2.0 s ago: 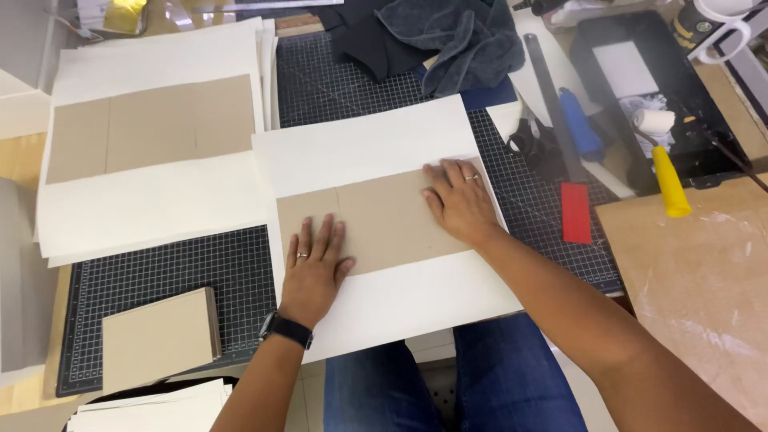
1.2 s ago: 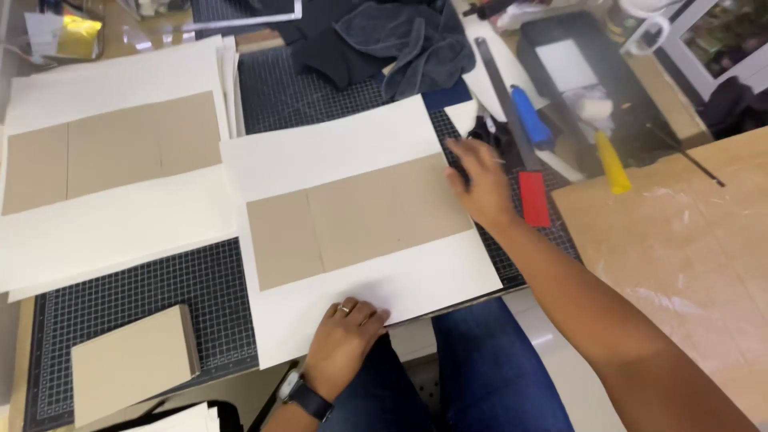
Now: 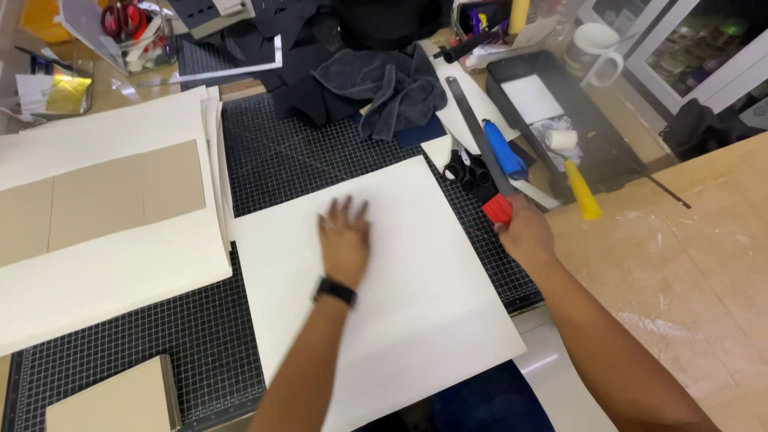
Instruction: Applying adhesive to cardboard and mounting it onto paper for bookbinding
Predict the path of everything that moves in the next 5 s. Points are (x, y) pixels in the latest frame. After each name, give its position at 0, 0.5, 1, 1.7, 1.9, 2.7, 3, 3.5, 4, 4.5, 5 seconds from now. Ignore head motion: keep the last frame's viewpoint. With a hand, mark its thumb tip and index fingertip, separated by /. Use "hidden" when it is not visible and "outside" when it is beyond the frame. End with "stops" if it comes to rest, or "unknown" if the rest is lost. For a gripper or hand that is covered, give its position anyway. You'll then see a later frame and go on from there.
red plastic scraper: (499, 210) (414, 249) (433, 306) (412, 246) (395, 212) (439, 247) (441, 271) (292, 269) (280, 296) (269, 326) (279, 348)
left hand: (365, 226)/(363, 205) (397, 267)/(380, 240) (395, 267)/(380, 240) (416, 294)/(398, 262) (417, 303)/(401, 269) (457, 322)/(441, 282) (424, 349)/(399, 307) (387, 399)/(358, 358) (366, 411)/(343, 372) (365, 412)/(344, 375) (364, 415)/(349, 380)
right hand: (497, 228)/(509, 204) (432, 252)/(416, 247) (450, 296)/(435, 295) (428, 244)/(417, 241) (411, 212)/(400, 208) (468, 249)/(441, 244) (462, 281)/(438, 271) (316, 267)/(303, 262) (317, 306)/(290, 289) (302, 322)/(275, 316) (313, 348)/(287, 338)

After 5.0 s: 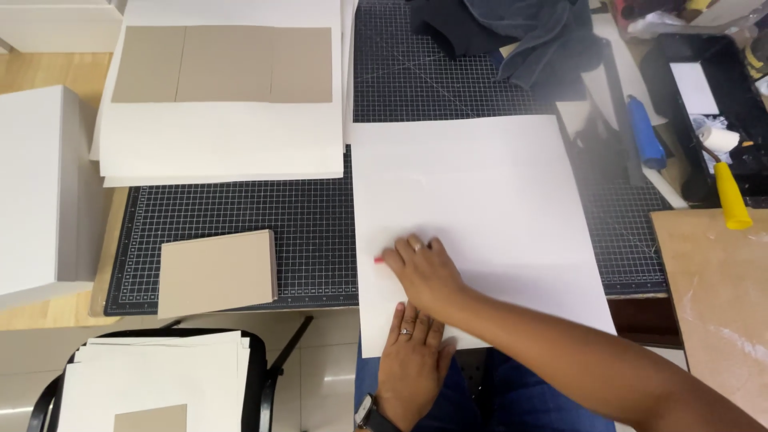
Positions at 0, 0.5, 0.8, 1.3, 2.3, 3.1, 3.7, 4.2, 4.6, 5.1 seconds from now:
red plastic scraper: (380, 259) (420, 267) (514, 259) (412, 175) (426, 175) (391, 176) (441, 165) (545, 166) (532, 243) (535, 257)
left hand: (455, 342)/(444, 308) (455, 341)/(444, 302) (458, 336)/(449, 297) (471, 323)/(458, 275) (455, 264)/(440, 243) (472, 265)/(448, 229) (466, 258)/(451, 221) (525, 217)/(513, 184) (517, 213)/(511, 183) (513, 213)/(503, 182)
right hand: (407, 269)/(385, 253) (448, 284)/(424, 267) (545, 268)/(520, 251) (437, 185)/(421, 175) (440, 183)/(436, 178) (411, 185)/(397, 176) (455, 177)/(444, 164) (562, 177)/(552, 172) (549, 240)/(537, 235) (549, 260)/(543, 256)

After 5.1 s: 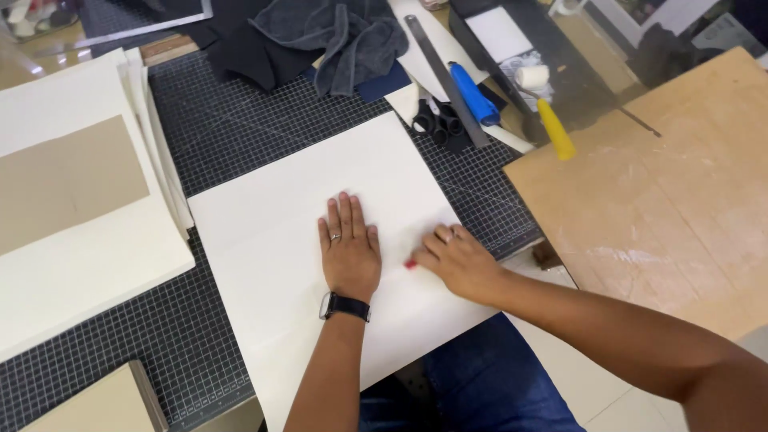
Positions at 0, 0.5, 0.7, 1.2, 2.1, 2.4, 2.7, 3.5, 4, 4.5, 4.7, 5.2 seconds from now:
red plastic scraper: (412, 263) (463, 215) (465, 220) (465, 213) (441, 230) (396, 167) (393, 163) (375, 190) (371, 176) (380, 197) (370, 180) (372, 181)
left hand: (374, 230)/(357, 201) (399, 215)/(377, 188) (399, 214)/(378, 187) (399, 213)/(378, 186) (395, 220)/(377, 192) (404, 238)/(392, 207) (404, 241)/(393, 210) (357, 233)/(340, 205) (369, 232)/(353, 204) stops
right hand: (424, 261)/(419, 258) (466, 230)/(476, 218) (466, 236)/(480, 231) (468, 229)/(481, 227) (456, 220)/(450, 223) (410, 170)/(408, 167) (403, 166)/(399, 158) (391, 197)/(386, 195) (388, 183)/(380, 179) (396, 195)/(387, 190) (390, 183)/(382, 178) (392, 187)/(385, 184)

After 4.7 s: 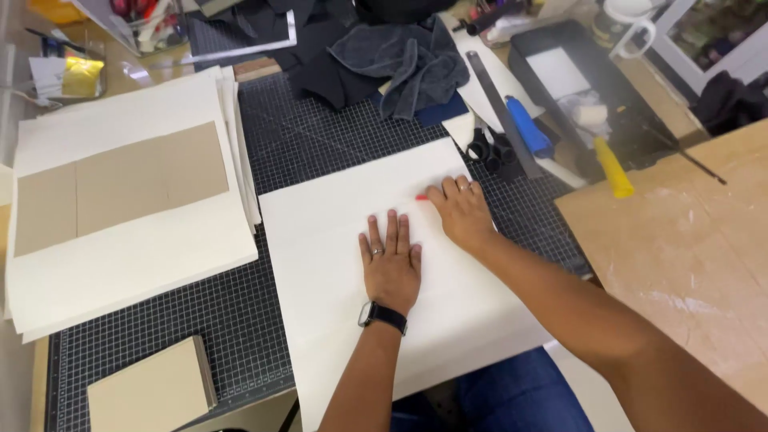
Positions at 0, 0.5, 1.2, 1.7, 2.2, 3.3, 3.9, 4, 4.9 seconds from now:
red plastic scraper: (422, 198) (424, 198) (435, 233) (460, 221) (470, 281) (435, 222) (456, 269) (452, 266) (437, 247)
right hand: (441, 202)/(433, 197) (442, 207)/(436, 203) (451, 238)/(443, 235) (473, 225)/(466, 224) (488, 284)/(478, 280) (449, 227)/(441, 223) (475, 272)/(468, 271) (471, 271)/(464, 269) (450, 240)/(444, 237)

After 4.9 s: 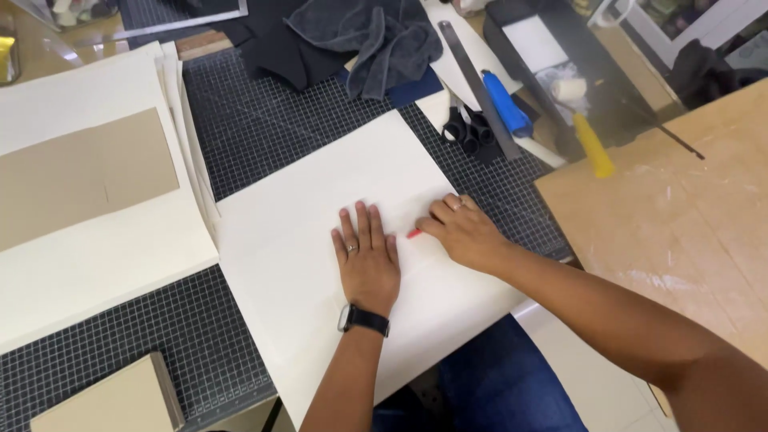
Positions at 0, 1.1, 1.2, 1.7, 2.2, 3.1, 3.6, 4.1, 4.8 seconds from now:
white paper sheet with mounted cardboard: (366, 270) (364, 262) (363, 264) (364, 266) (365, 262) (366, 254) (364, 260) (366, 268) (376, 262)
red plastic scraper: (415, 233) (401, 245) (432, 217) (416, 192) (363, 183) (385, 211) (403, 229) (495, 209) (397, 151)
left hand: (392, 234)/(373, 206) (387, 235)/(371, 207) (386, 236)/(369, 208) (383, 239)/(365, 211) (382, 240)/(367, 210) (381, 238)/(360, 208) (377, 241)/(358, 211) (405, 218)/(380, 190) (419, 231)/(398, 202)
right hand: (428, 225)/(422, 221) (417, 257)/(419, 253) (439, 238)/(441, 232) (431, 211)/(428, 201) (381, 199)/(378, 185) (407, 218)/(404, 210) (423, 247)/(418, 239) (505, 215)/(505, 208) (408, 153)/(402, 146)

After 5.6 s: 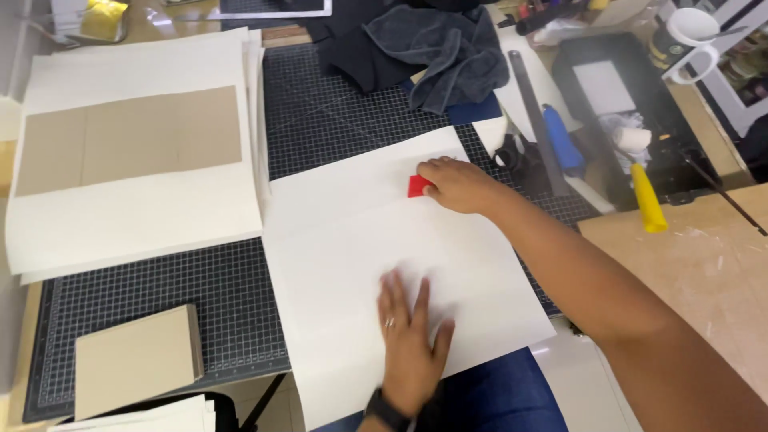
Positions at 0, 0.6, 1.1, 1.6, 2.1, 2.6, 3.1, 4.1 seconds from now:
white paper sheet with mounted cardboard: (402, 270) (408, 293) (403, 299) (400, 292) (402, 297) (397, 290) stops
red plastic scraper: (419, 186) (483, 307) (445, 274) (425, 227) (394, 224) (342, 227) (347, 255) (428, 218)
left hand: (448, 320)/(425, 280) (395, 292)/(369, 253) (429, 274)/(415, 242) (427, 276)/(413, 244) (433, 289)/(417, 255) (434, 296)/(423, 272) (431, 299)/(423, 278) (410, 250)/(392, 218)
right hand: (428, 189)/(432, 187) (495, 319)/(486, 304) (459, 278)/(453, 273) (436, 225)/(431, 223) (408, 225)/(403, 220) (359, 232)/(350, 227) (366, 255)/(357, 251) (439, 225)/(433, 220)

